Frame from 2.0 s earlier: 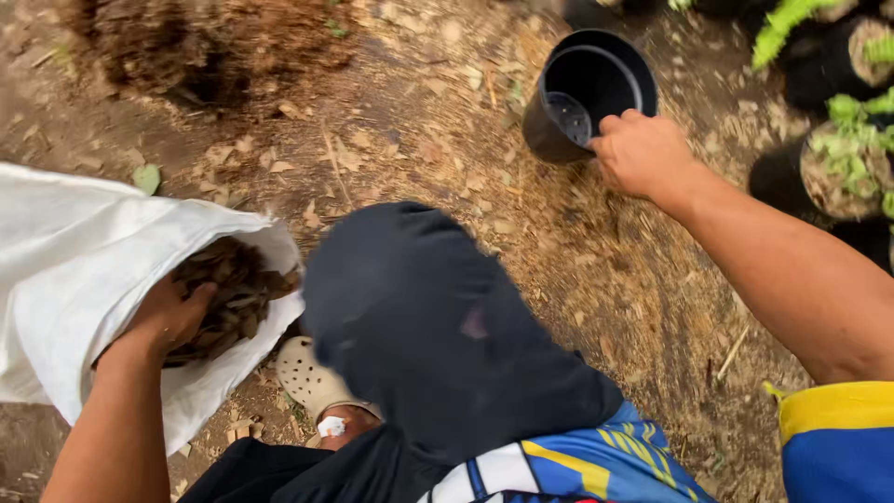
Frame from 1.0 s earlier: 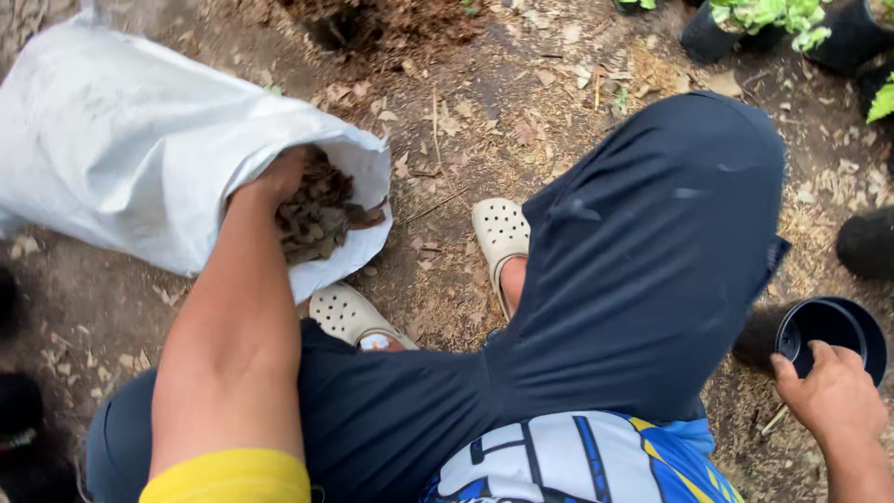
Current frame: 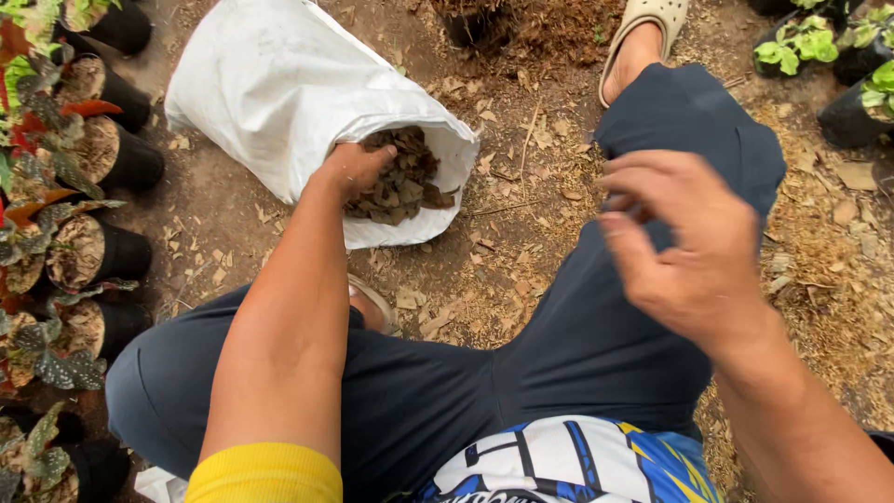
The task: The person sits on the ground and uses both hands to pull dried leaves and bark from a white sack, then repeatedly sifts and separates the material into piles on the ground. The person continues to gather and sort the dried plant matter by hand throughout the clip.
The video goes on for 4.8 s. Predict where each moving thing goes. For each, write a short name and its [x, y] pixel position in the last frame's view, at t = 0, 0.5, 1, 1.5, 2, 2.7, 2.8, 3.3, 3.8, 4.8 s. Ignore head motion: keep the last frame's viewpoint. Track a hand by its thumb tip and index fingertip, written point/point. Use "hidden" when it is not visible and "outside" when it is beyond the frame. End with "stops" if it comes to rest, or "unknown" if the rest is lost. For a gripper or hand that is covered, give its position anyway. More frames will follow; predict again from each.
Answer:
white woven sack: [307, 119] [299, 130] [343, 132] [351, 123] [377, 116] [328, 106] stops
bunch of dried leaves and bark: [398, 179] [396, 186] [399, 171] [438, 169] [438, 197] [509, 160] [529, 156] stops
left hand: [393, 142]/[371, 135] [376, 153]/[367, 141] [363, 148]/[364, 146] [400, 160]/[401, 159] [407, 169]/[411, 168] [513, 198]/[517, 200] [534, 194]/[534, 194] [462, 194]/[467, 187] [388, 164]/[392, 160] [390, 181]/[392, 180]
right hand: [618, 217]/[618, 185] [404, 227]/[416, 198] [383, 120]/[398, 106] [415, 127]/[432, 109] [423, 170]/[440, 141] [513, 206]/[538, 173] [533, 199]/[566, 166] [545, 195]/[566, 182] [424, 185]/[428, 165] [413, 142]/[424, 132]

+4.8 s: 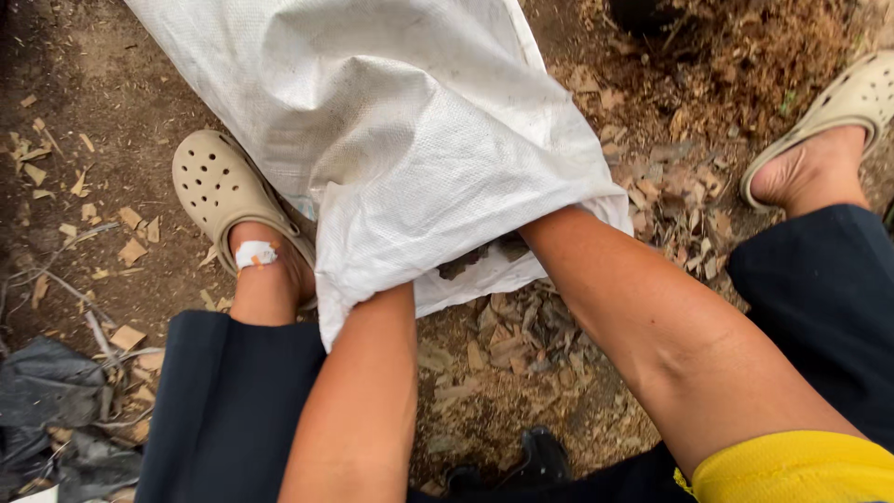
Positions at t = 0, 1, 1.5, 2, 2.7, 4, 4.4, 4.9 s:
bunch of dried leaves and bark: [643, 231] [573, 223] [613, 217] [598, 224] stops
left hand: [394, 183]/[388, 172] [537, 250]/[540, 253] [579, 229]/[554, 203] [410, 144]/[408, 144] [462, 198]/[454, 175] [449, 72]/[422, 45] [475, 82]/[453, 47] [437, 163]/[423, 126]
right hand: [449, 146]/[457, 123] [567, 268]/[582, 221] [639, 230]/[678, 211] [603, 238]/[647, 210] [584, 257]/[627, 213] [596, 241]/[643, 218] [568, 254]/[613, 209] [587, 253]/[630, 209]

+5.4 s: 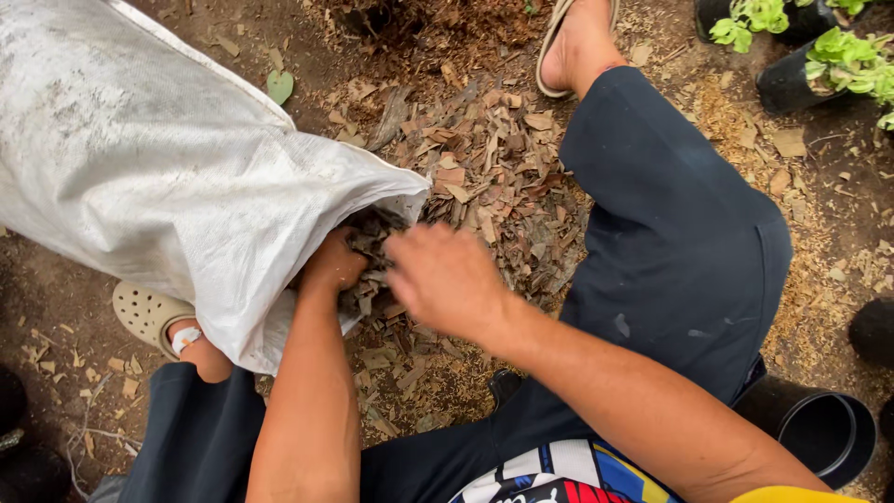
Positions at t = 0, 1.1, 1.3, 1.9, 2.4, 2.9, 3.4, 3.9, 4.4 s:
bunch of dried leaves and bark: [475, 189] [477, 171] [451, 173] [451, 173] [451, 173] [451, 173] [451, 173] [451, 173] [450, 209]
left hand: [371, 264]/[367, 235] [474, 262]/[448, 198] [471, 265]/[447, 203] [458, 269]/[430, 211] [456, 273]/[426, 212] [330, 203]/[301, 179] [286, 164]/[242, 151] [339, 208]/[306, 194] [422, 233]/[415, 211]
right hand: [401, 278]/[404, 250] [464, 350]/[470, 312] [732, 169]/[782, 98] [834, 55]/outside outside [735, 172]/[740, 133] [480, 137]/[473, 115] [467, 164]/[463, 144] [466, 181]/[462, 160]

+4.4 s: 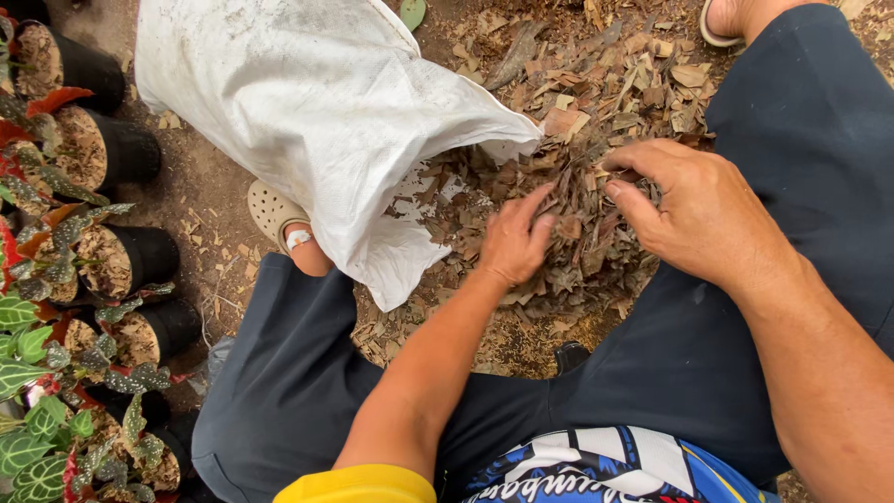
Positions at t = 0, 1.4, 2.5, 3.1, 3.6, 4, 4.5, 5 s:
white woven sack: [314, 119] [283, 101] [315, 138] [314, 135] [247, 210] [187, 221] [279, 141] [279, 141]
bunch of dried leaves and bark: [580, 196] [565, 189] [565, 189] [565, 189] [565, 189] [565, 189] [601, 171] [599, 108]
crumpled black plastic bag: hidden [411, 150] [411, 150] [411, 150] [411, 150] [411, 150] [411, 150] [406, 214]
left hand: [544, 216]/[539, 189] [274, 57]/[291, 65] [253, 219]/[279, 236] [270, 220]/[258, 208] [134, 307]/[104, 300] [353, 235]/[323, 198] [414, 219]/[416, 189] [412, 262]/[387, 239]
right hand: [610, 185]/[608, 158] [601, 183]/[599, 159] [610, 187]/[607, 170] [604, 203]/[604, 177] [605, 182]/[607, 157] [622, 169]/[615, 138] [582, 314]/[587, 305] [587, 229]/[602, 208]

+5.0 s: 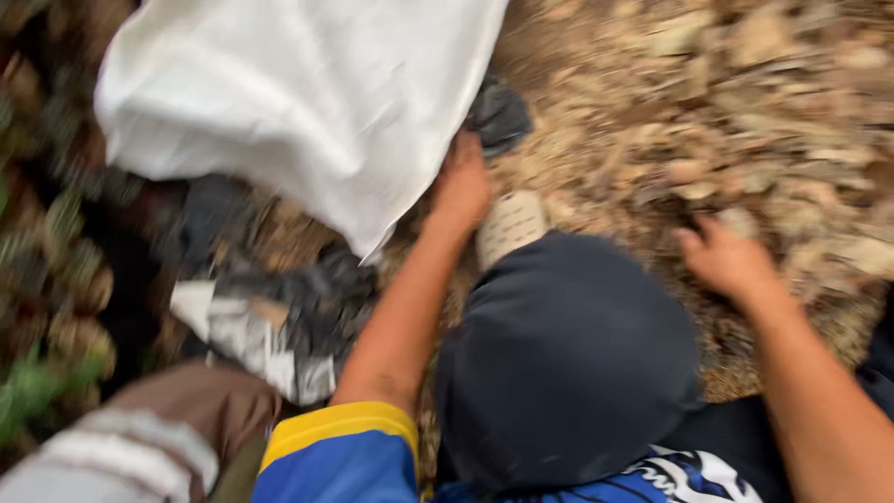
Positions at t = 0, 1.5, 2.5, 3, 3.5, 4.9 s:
left hand: [479, 172]/[467, 133] outside [664, 360]/[669, 347] [697, 326]/[679, 322] [633, 399]/[621, 380] [824, 295]/[813, 292]
right hand: [674, 236]/[693, 221] outside outside outside outside outside

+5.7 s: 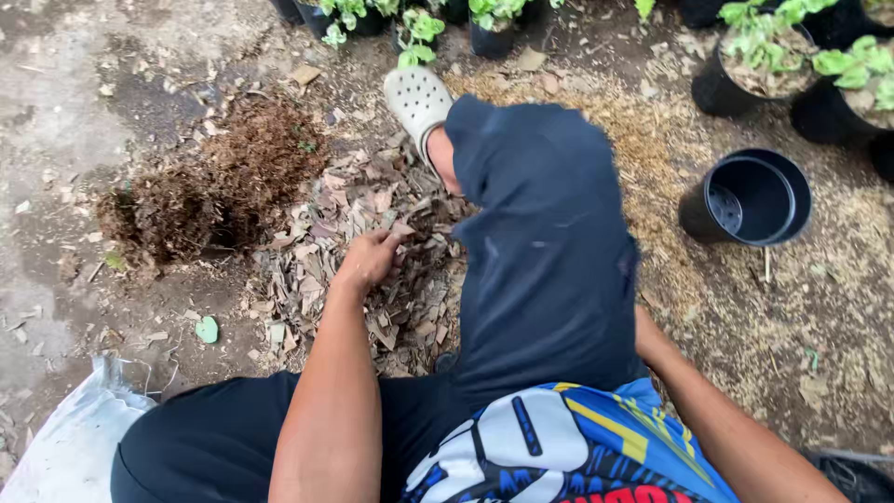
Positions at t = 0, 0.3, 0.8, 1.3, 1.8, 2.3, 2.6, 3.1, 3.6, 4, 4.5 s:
bunch of dried leaves and bark: [370, 238] [370, 238] [370, 238] [370, 238] [366, 254] [365, 242] [353, 235] [348, 233] [363, 248] [333, 234] [339, 219]
left hand: [396, 236]/[399, 242] [380, 267]/[381, 271] [339, 243]/[343, 249] [315, 299]/[332, 308] [365, 278]/[343, 271] [349, 256]/[336, 244] [366, 256]/[328, 250] [343, 227]/[331, 227] [352, 253]/[339, 252] [318, 228]/[336, 232] [319, 228]/[323, 221]
right hand: [598, 313]/[591, 295] [569, 276]/[581, 254] [570, 267]/[574, 259] [579, 272]/[580, 273] [594, 179]/[586, 185] [330, 119]/[326, 87] [346, 236]/[372, 190] [362, 229]/[359, 202] [342, 229]/[347, 206] [327, 218]/[340, 219] [350, 206]/[344, 217]

